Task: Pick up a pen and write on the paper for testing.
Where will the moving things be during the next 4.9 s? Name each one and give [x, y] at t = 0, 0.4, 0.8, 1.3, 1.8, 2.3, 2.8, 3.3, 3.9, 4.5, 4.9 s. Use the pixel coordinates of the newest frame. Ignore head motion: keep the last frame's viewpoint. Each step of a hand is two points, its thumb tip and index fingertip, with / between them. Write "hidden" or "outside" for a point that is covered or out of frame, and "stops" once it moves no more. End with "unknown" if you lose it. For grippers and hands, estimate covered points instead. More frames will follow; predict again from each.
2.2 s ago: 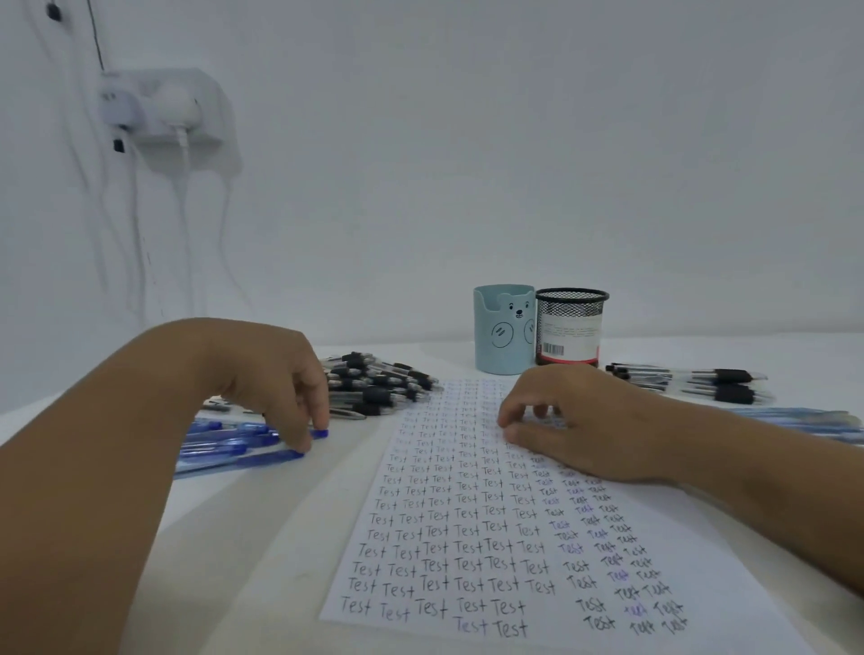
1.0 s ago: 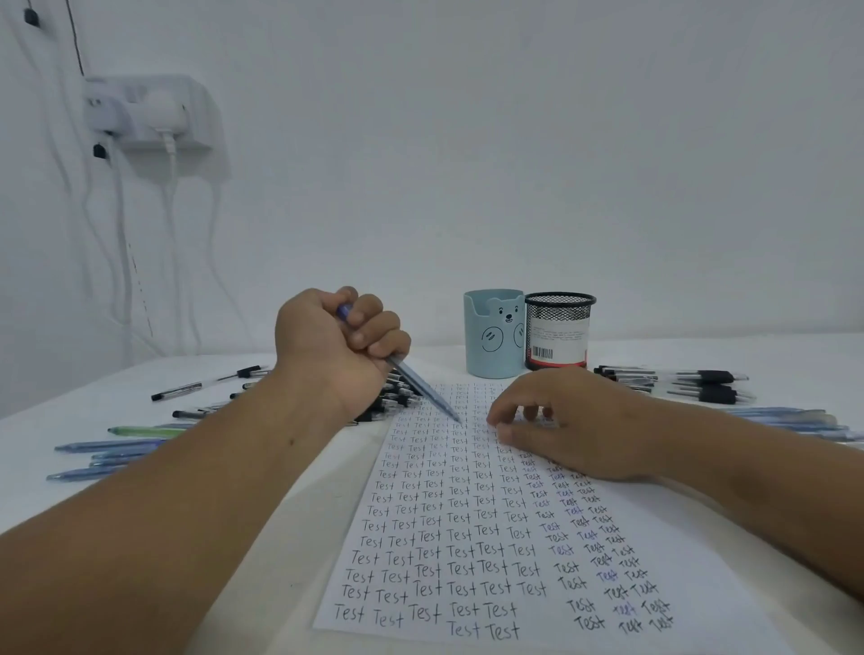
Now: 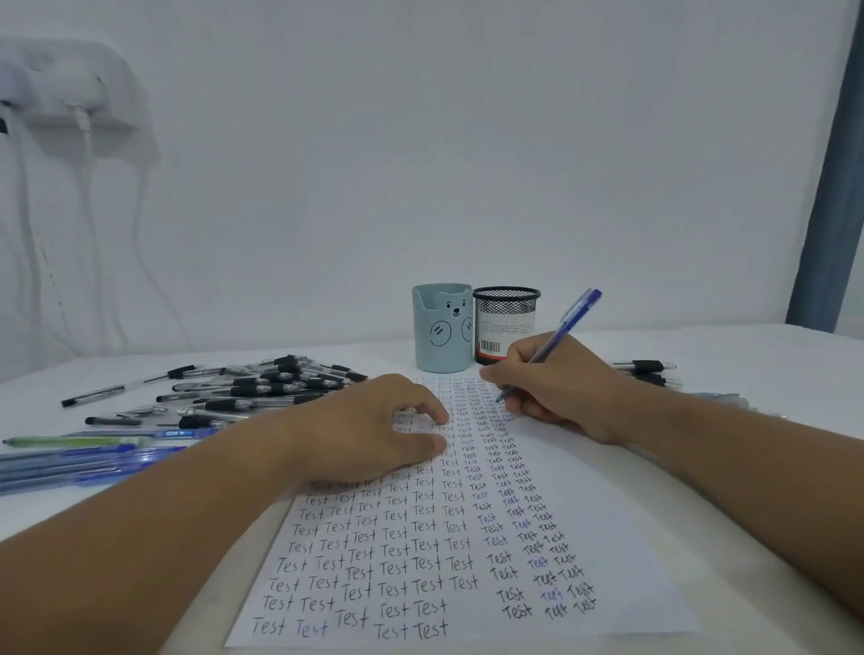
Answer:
blue ballpoint pen: [548, 346] [542, 349] [540, 348] [539, 346] [541, 346] [542, 344] [539, 343] [550, 323] [498, 350] [666, 394] [666, 394]
right hand: [481, 370]/[510, 387] [497, 400]/[528, 401] [497, 400]/[526, 402] [493, 398]/[528, 395] [495, 397]/[534, 393] [495, 397]/[534, 393] [497, 396]/[533, 394] [494, 313]/[533, 364] [490, 345]/[485, 373] [645, 383]/[615, 388] [602, 372]/[576, 383]

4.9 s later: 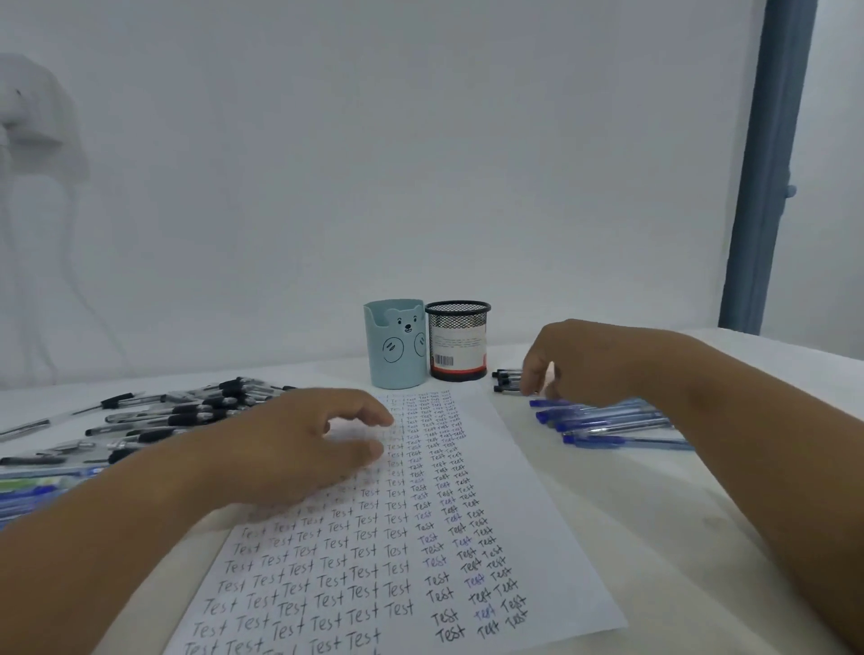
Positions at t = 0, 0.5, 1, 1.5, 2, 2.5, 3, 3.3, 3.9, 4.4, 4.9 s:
black capped pen: hidden hidden [200, 394] [273, 346] [364, 373] [462, 356] [479, 360] stops
left hand: [391, 442]/[403, 422] [245, 440]/[255, 424] [263, 387]/[264, 383] [299, 338]/[299, 335] [350, 399]/[339, 399] [401, 441]/[399, 412] [397, 476]/[400, 444] stops
right hand: [549, 382]/[525, 393] [390, 447]/[383, 449] [390, 448]/[382, 447] [420, 356]/[393, 363] [450, 312]/[411, 332] [437, 360]/[461, 354] [414, 402]/[457, 410] [452, 418]/[478, 416] [450, 424]/[476, 420] [449, 425]/[477, 419] [450, 424]/[482, 417]

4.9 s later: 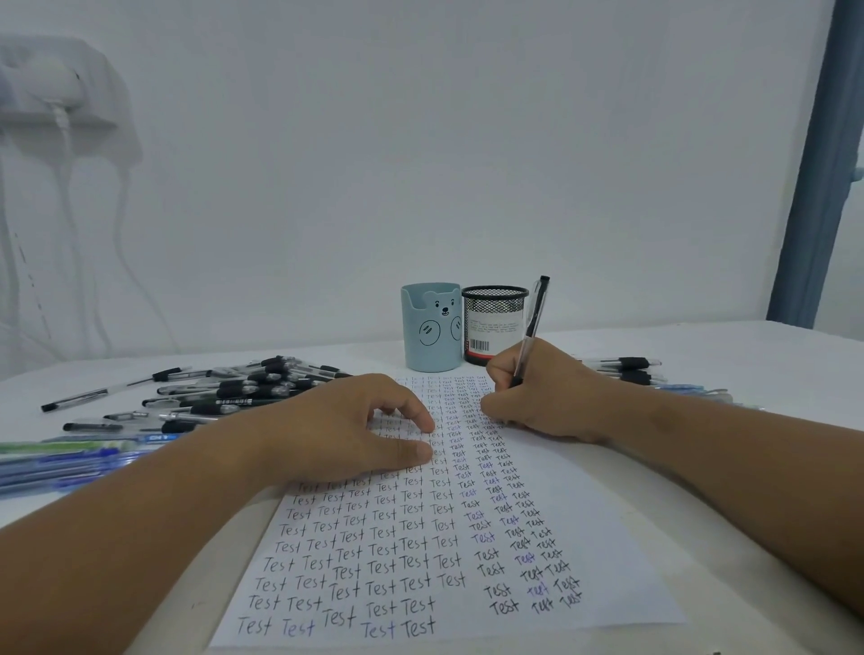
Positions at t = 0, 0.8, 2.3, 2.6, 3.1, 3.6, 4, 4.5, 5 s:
black capped pen: [527, 343] [519, 342] [598, 355] [580, 355] stops
blue ballpoint pen: [132, 489] [132, 489] [132, 489] [132, 489] [132, 489] [132, 489] [132, 489] [122, 493] [294, 370]
left hand: [442, 450]/[445, 423] [440, 451]/[442, 424] [437, 437]/[438, 417] [436, 436]/[439, 418] [436, 438]/[439, 419] [417, 416]/[421, 405] [247, 440]/[262, 428] [222, 462]/[212, 454] [330, 300]/[340, 305]
right hand: [488, 407]/[523, 401] [492, 405]/[525, 398] [582, 354]/[562, 355] [599, 353]/[572, 349] [590, 363]/[571, 355] [546, 356]/[522, 345] [399, 442]/[387, 439] stops

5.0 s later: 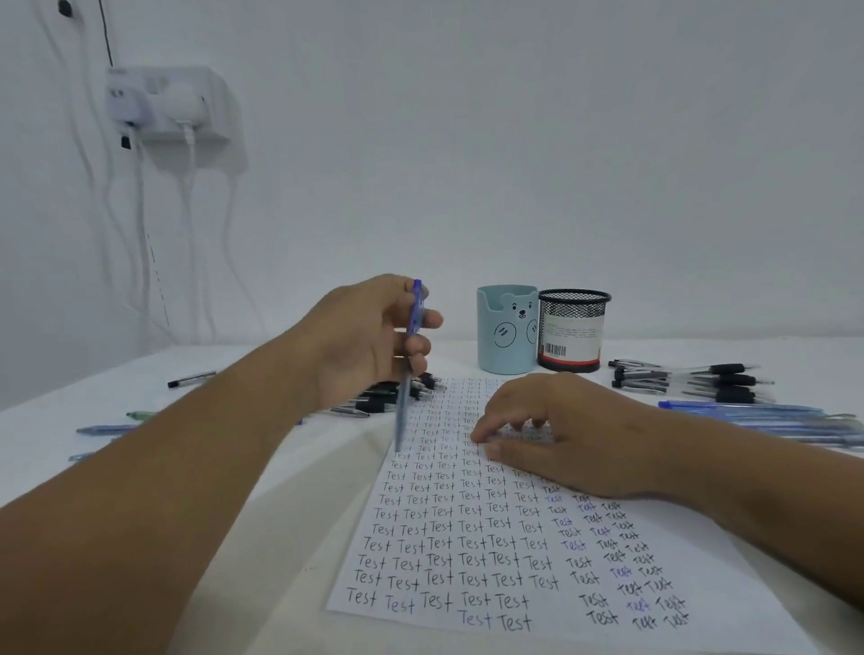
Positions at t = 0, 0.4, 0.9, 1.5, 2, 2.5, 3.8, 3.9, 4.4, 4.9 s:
blue ballpoint pen: [408, 365] [448, 369] [521, 331] [629, 358] [624, 362] [626, 361] [623, 357] [620, 355] [603, 312] [571, 360]
left hand: [418, 300]/[428, 304] [404, 315]/[399, 314] [448, 306]/[463, 304] [514, 436]/[524, 426] stops
right hand: [482, 443]/[467, 438] [510, 427]/[488, 434] [544, 376]/[552, 393] [559, 402]/[613, 407] [568, 408]/[610, 414] [571, 403]/[611, 408] [570, 405]/[615, 408] [571, 406]/[616, 401] [572, 310]/[597, 329] [560, 359]/[559, 364]

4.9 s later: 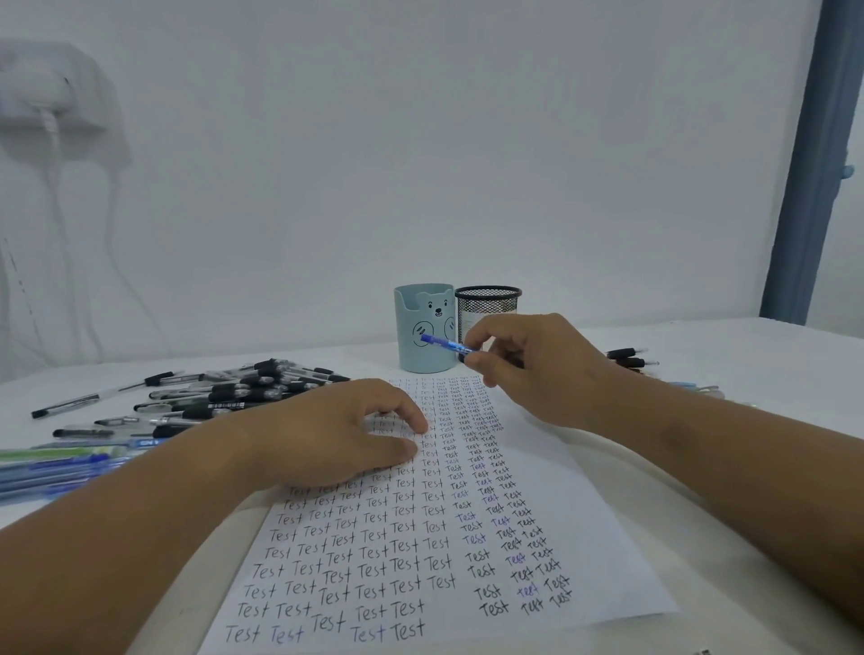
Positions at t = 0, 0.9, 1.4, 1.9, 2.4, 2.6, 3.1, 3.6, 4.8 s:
blue ballpoint pen: [479, 355] [640, 388] hidden hidden hidden hidden hidden hidden hidden
black capped pen: hidden hidden hidden hidden [258, 418] [265, 415] [269, 346] [357, 328] [538, 343]
left hand: [426, 438]/[436, 426] [430, 416]/[443, 397] [276, 411]/[303, 400] [277, 424]/[283, 415] [275, 419]/[299, 408] [303, 420]/[300, 423] [281, 291]/[288, 287] [339, 327]/[355, 321] [429, 447]/[426, 419]
right hand: [470, 355]/[468, 359] [638, 371]/[605, 381] [414, 438]/[403, 436] [421, 437]/[410, 437] [422, 440]/[409, 439] [421, 438]/[410, 438] [421, 438]/[408, 437] [474, 311]/[440, 327] [463, 383]/[499, 393]

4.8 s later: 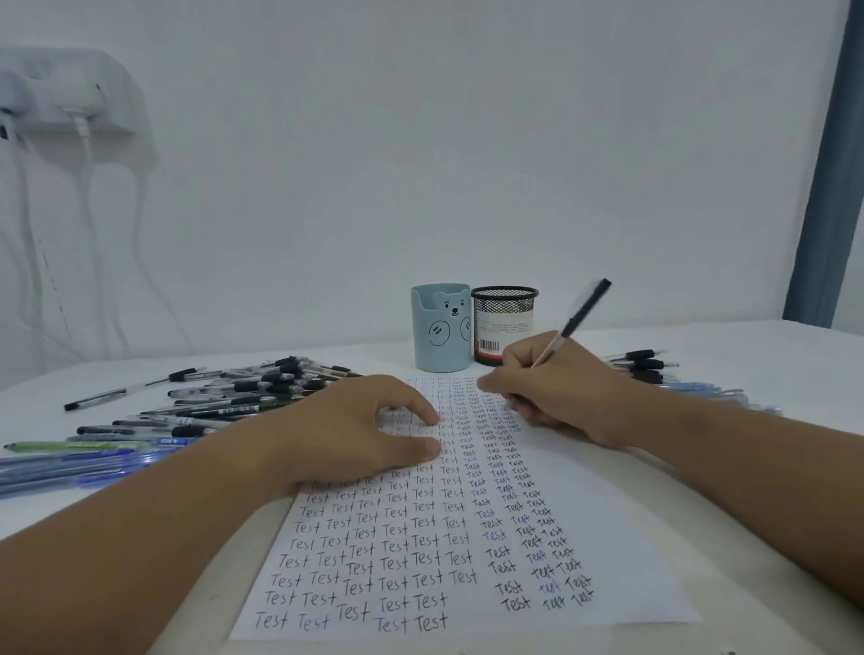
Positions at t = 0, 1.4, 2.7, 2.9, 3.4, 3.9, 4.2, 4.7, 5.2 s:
black capped pen: [556, 343] [541, 353] [564, 313] [524, 314] [570, 341] [593, 359] stops
blue ballpoint pen: hidden hidden hidden hidden hidden hidden [162, 445] [141, 454] [175, 443]
left hand: [447, 445]/[444, 418] [442, 446]/[444, 420] [442, 443]/[444, 419] [443, 444]/[445, 418] [443, 444]/[447, 419] [437, 437]/[441, 414] [285, 413]/[311, 406] [179, 473]/[217, 447] [236, 420]/[268, 399]
right hand: [481, 383]/[516, 392] [498, 397]/[535, 401] [492, 309]/[531, 349] [502, 313]/[505, 323] [563, 336]/[540, 335] [594, 365]/[561, 354] [444, 420]/[431, 412] [419, 445]/[411, 447] [423, 447]/[412, 448]

